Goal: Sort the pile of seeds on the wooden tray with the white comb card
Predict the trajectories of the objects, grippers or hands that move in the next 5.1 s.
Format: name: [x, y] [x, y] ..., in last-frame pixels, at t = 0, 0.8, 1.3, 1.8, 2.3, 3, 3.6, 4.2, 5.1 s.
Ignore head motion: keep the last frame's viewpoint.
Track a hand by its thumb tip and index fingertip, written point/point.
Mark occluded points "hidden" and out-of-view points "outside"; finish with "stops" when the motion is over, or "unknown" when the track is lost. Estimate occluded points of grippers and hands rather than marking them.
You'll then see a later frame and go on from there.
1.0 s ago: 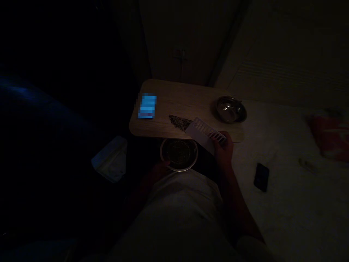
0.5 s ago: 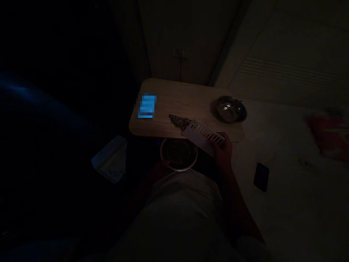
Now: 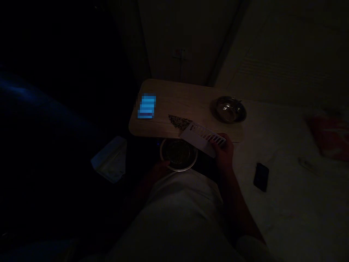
white slotted comb card: [202, 139] [205, 130] [205, 130] [204, 132] [203, 134] [202, 135] [201, 136] [200, 135] [198, 135]
right hand: [212, 140]/[216, 139] [212, 133]/[215, 133] [212, 134]/[214, 134] [211, 135]/[213, 134] [211, 136]/[213, 135] [210, 138]/[212, 136] [210, 138]/[212, 137] [207, 138]/[210, 136] [207, 137]/[209, 136]

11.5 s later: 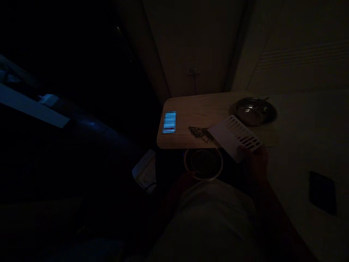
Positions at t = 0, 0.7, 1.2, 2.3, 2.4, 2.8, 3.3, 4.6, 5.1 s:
white slotted comb card: [234, 138] [244, 133] [237, 136] stops
right hand: [239, 147]/[247, 141] [250, 142]/[254, 137] [247, 144]/[248, 139] [244, 145]/[245, 141] stops

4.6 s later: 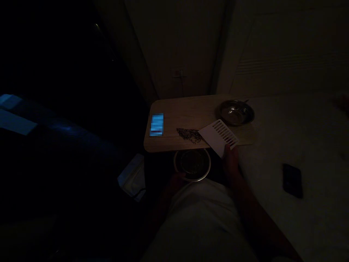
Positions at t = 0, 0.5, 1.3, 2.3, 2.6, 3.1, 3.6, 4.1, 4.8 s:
left hand: [185, 176]/[185, 174] [185, 177]/[183, 174] [185, 168]/[189, 169] [185, 177]/[184, 175] [185, 172]/[188, 173] [184, 176]/[186, 174] [185, 171]/[188, 170] [184, 177]/[184, 175] [185, 175]/[184, 174]

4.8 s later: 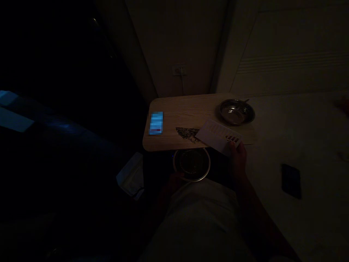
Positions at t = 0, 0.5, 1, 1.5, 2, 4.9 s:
white slotted comb card: [218, 136] [218, 137] [217, 138] [217, 139] [217, 138] [226, 137]
left hand: [184, 175]/[184, 174] [184, 167]/[188, 166] [185, 171]/[188, 171] [186, 173]/[188, 171] [183, 167]/[188, 165] [185, 173]/[188, 171]
right hand: [231, 141]/[229, 139] [231, 142]/[229, 139] [230, 142]/[229, 140] [230, 142]/[228, 140] [229, 143]/[228, 140] [240, 142]/[238, 139]

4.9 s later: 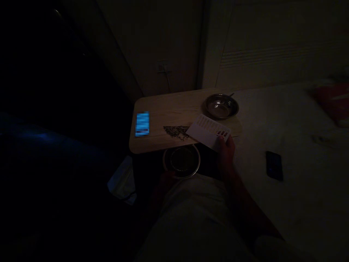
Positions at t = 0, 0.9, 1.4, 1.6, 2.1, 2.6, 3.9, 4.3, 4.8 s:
white slotted comb card: [208, 132] [205, 134] [202, 136] [202, 136] [201, 136] [199, 136] [199, 137] stops
left hand: [173, 172]/[177, 169] [176, 169]/[180, 169] [175, 164]/[179, 161] unknown
right hand: [221, 136]/[220, 133] [213, 140]/[217, 135] [211, 140]/[214, 135] [211, 140]/[214, 135] [209, 141]/[213, 135] [208, 141]/[211, 136] [206, 141]/[210, 136] [206, 141]/[208, 136] [204, 142]/[207, 137]

